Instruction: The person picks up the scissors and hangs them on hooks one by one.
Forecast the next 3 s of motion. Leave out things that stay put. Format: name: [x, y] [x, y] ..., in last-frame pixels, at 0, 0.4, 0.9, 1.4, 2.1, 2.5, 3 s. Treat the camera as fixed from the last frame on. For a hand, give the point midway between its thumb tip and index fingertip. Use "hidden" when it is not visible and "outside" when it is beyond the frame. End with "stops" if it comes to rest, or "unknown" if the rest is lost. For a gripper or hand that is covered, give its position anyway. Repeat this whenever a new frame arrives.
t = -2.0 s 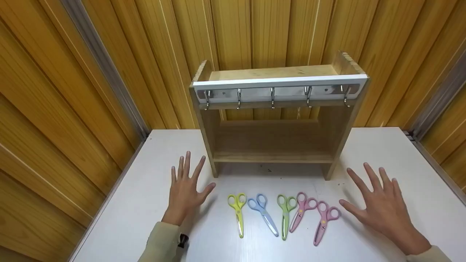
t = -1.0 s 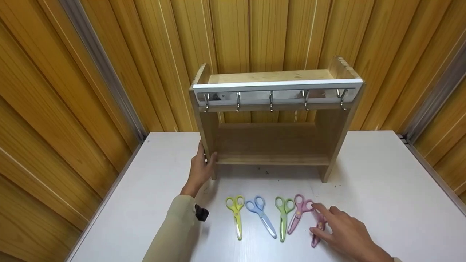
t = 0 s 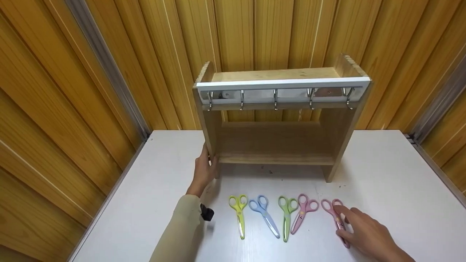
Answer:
pink scissors: [336, 218] [340, 211] [340, 210] [341, 208] [346, 192] [350, 166] [353, 136]
right hand: [339, 224] [353, 226] [353, 224] [356, 223] [361, 204] [367, 175] [366, 144]

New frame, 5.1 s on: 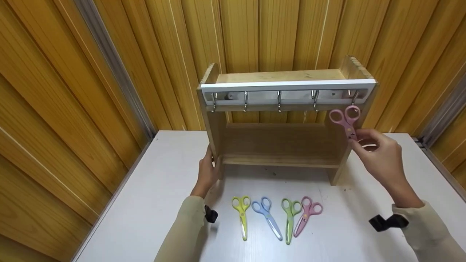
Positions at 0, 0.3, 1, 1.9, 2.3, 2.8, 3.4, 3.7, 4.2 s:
right hand: [355, 140] [354, 141] [352, 142] [354, 159] [334, 182] [316, 203] [309, 225] [308, 224] [304, 224]

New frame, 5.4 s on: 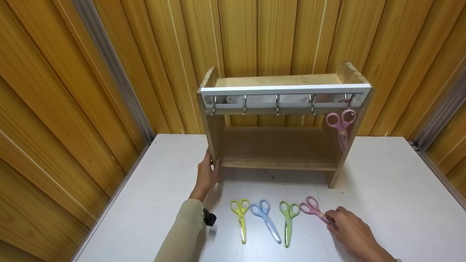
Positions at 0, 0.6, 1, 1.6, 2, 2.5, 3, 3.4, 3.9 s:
pink scissors: [317, 212] [318, 212] [318, 212] [319, 210] [319, 211] [318, 202] [324, 180] [325, 161] [323, 143]
right hand: [331, 226] [332, 226] [332, 225] [332, 225] [334, 227] [335, 216] [339, 191] [341, 172] [336, 155]

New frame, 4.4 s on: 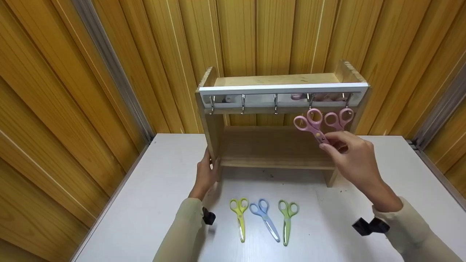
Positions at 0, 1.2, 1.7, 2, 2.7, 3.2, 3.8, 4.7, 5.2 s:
pink scissors: [315, 130] [308, 129] stops
right hand: [325, 144] [317, 146] [313, 145] [311, 145] [311, 145] [310, 146] [314, 151] [299, 194] [289, 212]

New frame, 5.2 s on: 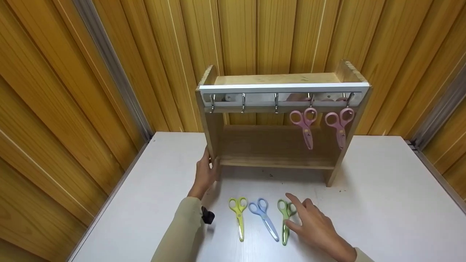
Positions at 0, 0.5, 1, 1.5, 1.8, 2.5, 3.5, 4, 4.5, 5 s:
green scissors: [285, 218] [286, 219] [291, 220] [296, 214] [299, 214] [300, 213] [300, 213] [299, 197] [295, 177] [286, 147]
right hand: [289, 211] [285, 222] [292, 226] [308, 225] [315, 225] [317, 225] [319, 224] [319, 206] [315, 185] [305, 159]

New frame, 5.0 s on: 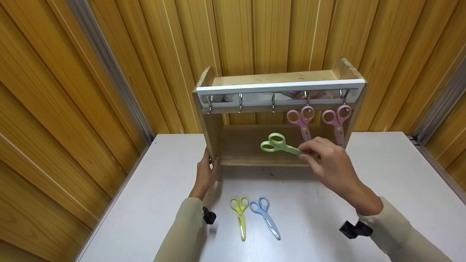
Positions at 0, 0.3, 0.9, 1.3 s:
green scissors: [283, 146] [278, 132] [274, 127] [274, 127]
right hand: [304, 157] [294, 147] [285, 144] [285, 145]

